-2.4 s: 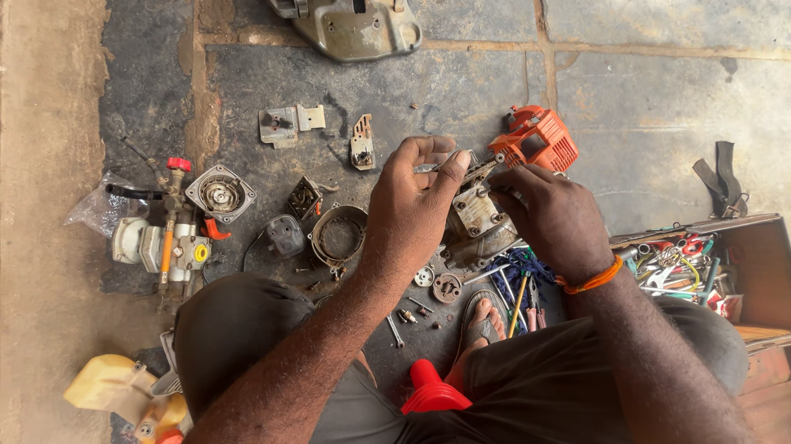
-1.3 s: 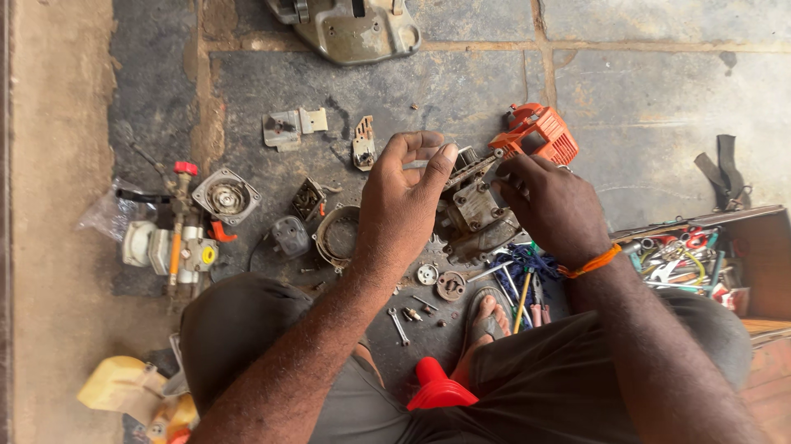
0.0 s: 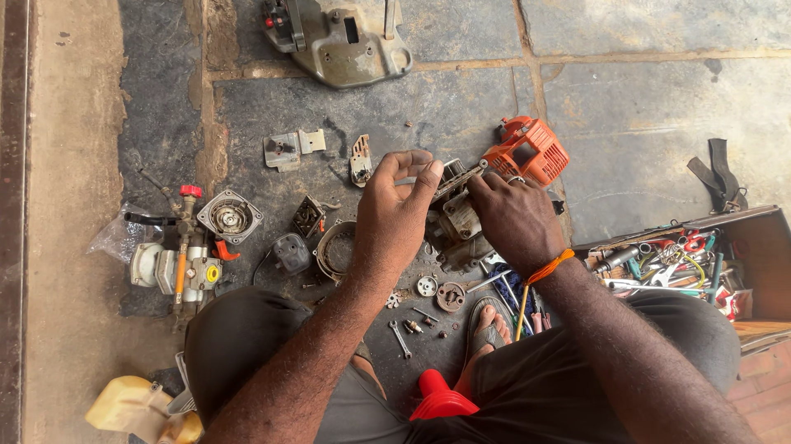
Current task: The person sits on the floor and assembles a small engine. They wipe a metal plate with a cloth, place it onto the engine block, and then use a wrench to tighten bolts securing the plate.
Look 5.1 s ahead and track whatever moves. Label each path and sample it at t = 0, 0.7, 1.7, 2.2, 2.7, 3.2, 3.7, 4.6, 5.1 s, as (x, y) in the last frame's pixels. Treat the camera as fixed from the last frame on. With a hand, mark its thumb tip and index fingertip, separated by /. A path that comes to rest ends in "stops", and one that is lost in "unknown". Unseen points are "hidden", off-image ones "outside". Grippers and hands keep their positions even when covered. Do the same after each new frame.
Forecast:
right hand: (473, 203)/(477, 187) (465, 205)/(485, 195) (468, 198)/(485, 200) (471, 204)/(482, 190) (466, 199)/(486, 194) (468, 198)/(483, 197) (475, 203)/(482, 196) (465, 198)/(485, 202) (476, 202)/(481, 195)

